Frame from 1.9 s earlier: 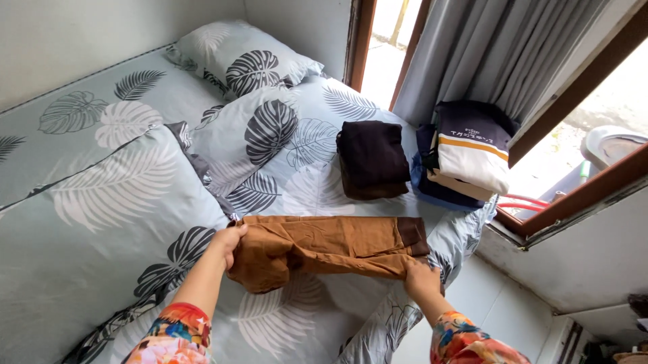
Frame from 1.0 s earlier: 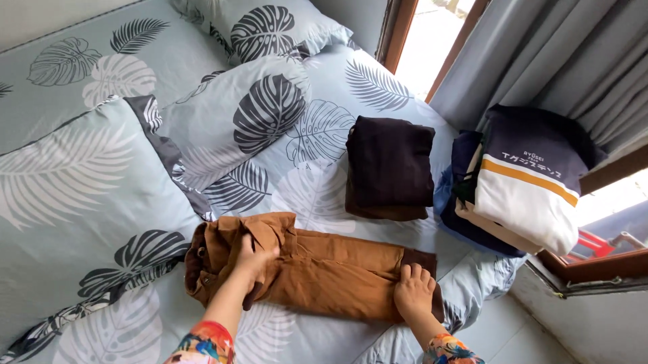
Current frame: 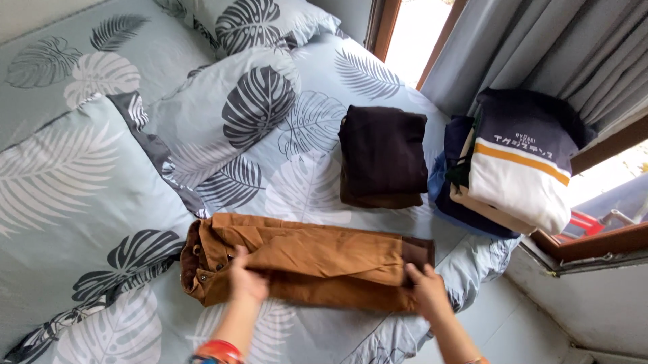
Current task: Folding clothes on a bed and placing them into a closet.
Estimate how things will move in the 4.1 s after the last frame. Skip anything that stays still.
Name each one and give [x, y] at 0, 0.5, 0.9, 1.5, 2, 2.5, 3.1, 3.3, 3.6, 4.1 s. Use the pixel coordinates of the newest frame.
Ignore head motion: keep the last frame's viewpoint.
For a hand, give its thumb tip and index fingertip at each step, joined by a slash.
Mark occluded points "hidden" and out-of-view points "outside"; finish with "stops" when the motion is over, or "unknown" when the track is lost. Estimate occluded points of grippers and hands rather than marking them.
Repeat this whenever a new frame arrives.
left hand: [244, 244]/[258, 242] [233, 263]/[232, 279] [237, 254]/[239, 270] [301, 268]/[291, 237] [291, 265]/[279, 237] [289, 262]/[278, 235] [307, 251]/[302, 229] [284, 251]/[276, 228] [235, 259]/[215, 242] [209, 269]/[215, 264]
right hand: [411, 262]/[408, 260] [423, 269]/[447, 271] [413, 258]/[436, 250] [358, 266]/[369, 242] [364, 266]/[378, 244] [364, 262]/[379, 240] [336, 252]/[344, 228] [358, 252]/[369, 230] [356, 250]/[369, 230] [293, 244]/[298, 226]

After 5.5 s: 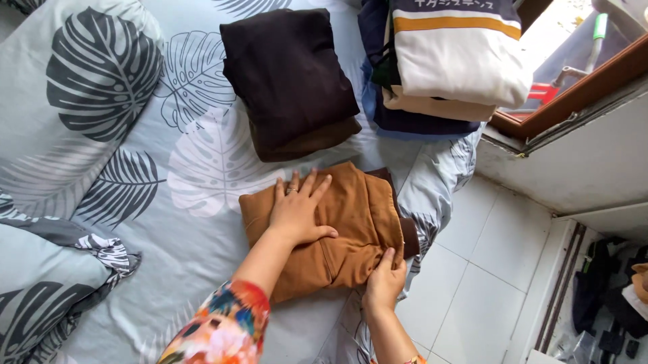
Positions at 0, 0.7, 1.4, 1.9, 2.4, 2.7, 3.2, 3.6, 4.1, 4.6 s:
brown jacket with dark cuffs: [326, 231] [326, 239] [300, 276] [301, 278] [308, 270] [309, 269] [307, 257] [307, 257] [320, 237] [452, 216]
left hand: [336, 234]/[329, 174] [332, 236]/[301, 185] [340, 351]/[323, 297] [318, 305]/[304, 265] [316, 273]/[305, 236] [314, 277]/[302, 235] [279, 285]/[247, 271] [282, 282]/[256, 274] unknown
right hand: [393, 249]/[388, 251] [402, 271]/[403, 271] [365, 239]/[361, 241] [336, 271]/[345, 246] [317, 267]/[330, 238] [316, 270]/[330, 238] [332, 286]/[365, 272] [336, 287]/[368, 278] [369, 258]/[366, 257] [506, 247]/[502, 248]

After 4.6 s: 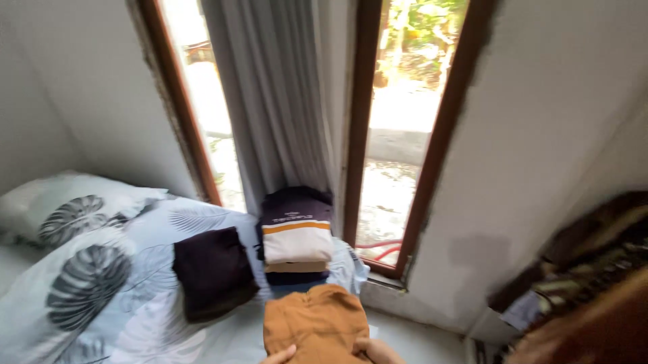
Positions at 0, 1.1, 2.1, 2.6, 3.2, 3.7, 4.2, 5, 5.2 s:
brown jacket with dark cuffs: [316, 329] [486, 217] outside outside outside outside outside hidden hidden
left hand: [302, 335]/[314, 331] [453, 198]/[454, 219] outside outside outside outside outside outside outside
right hand: [353, 344]/[352, 345] [533, 240]/[523, 243] outside outside outside outside unknown

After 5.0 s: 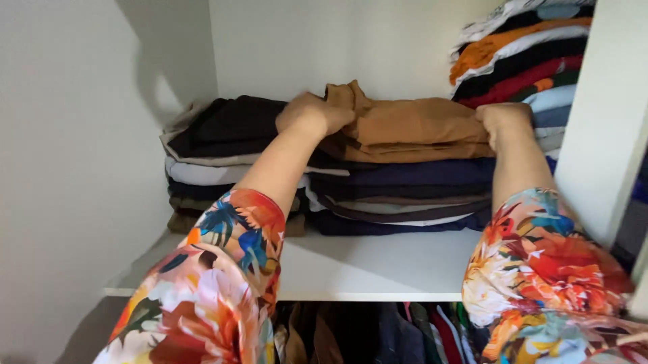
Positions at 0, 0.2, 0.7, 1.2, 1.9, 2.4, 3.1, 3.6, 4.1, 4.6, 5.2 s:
brown jacket with dark cuffs: [405, 126] [411, 134] [386, 139] [394, 128] [400, 122] [398, 122] [393, 117] [408, 116] [407, 105] stops
left hand: [352, 112]/[318, 109] [354, 93]/[338, 70] [363, 117]/[355, 110] [354, 89]/[356, 98] [356, 145]/[371, 133] [369, 95]/[354, 99] [334, 85]/[328, 89] [231, 122]/[214, 112] [194, 165]/[162, 130] [189, 144]/[193, 122] [211, 119]/[225, 115]
right hand: [473, 114]/[478, 113] [463, 97]/[468, 87] [394, 115]/[409, 117] [431, 109]/[445, 114] [404, 113]/[414, 104] [385, 102]/[386, 102] [426, 97]/[444, 105] [334, 88]/[346, 100] [290, 135]/[303, 101] [298, 153]/[290, 138] [297, 136]/[295, 108]

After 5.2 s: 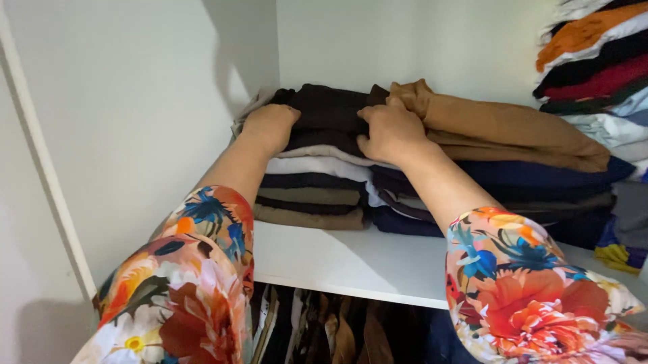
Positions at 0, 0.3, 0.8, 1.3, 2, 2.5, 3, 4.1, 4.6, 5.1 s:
left hand: [282, 124]/[293, 119] [270, 112]/[279, 111] [258, 156]/[282, 108] [269, 177]/[271, 121] [273, 273]/[263, 200] [248, 302]/[243, 220] outside unknown
right hand: [362, 142]/[360, 115] [362, 132]/[361, 115] [363, 158]/[348, 118] [367, 160]/[352, 116] [331, 267]/[325, 205] [308, 255]/[311, 193] outside/[218, 303] unknown

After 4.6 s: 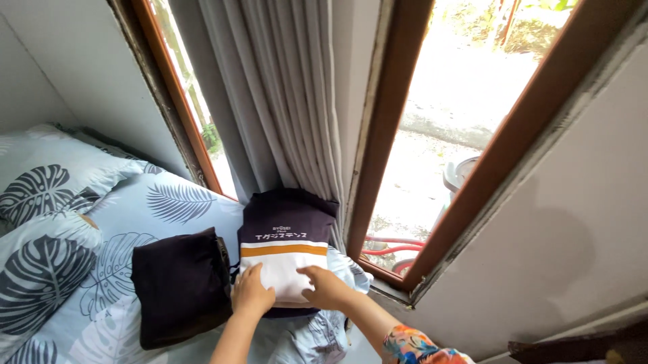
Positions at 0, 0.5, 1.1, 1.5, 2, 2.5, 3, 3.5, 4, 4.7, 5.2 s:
navy and white sweatshirt with yellow stripe: [285, 246] [287, 248] [292, 237] [293, 229] [318, 242] [396, 218] outside outside hidden hidden hidden
left hand: [272, 286]/[259, 260] [270, 282]/[245, 281] [280, 258]/[279, 257] [256, 257]/[286, 251] [287, 271]/[312, 266] [329, 238]/[355, 234] [490, 154]/[548, 148] outside unknown
right hand: [304, 292]/[298, 268] [295, 301]/[293, 284] [310, 251]/[295, 264] [313, 237]/[314, 233] [361, 251]/[358, 239] [491, 238]/[470, 224] outside unknown

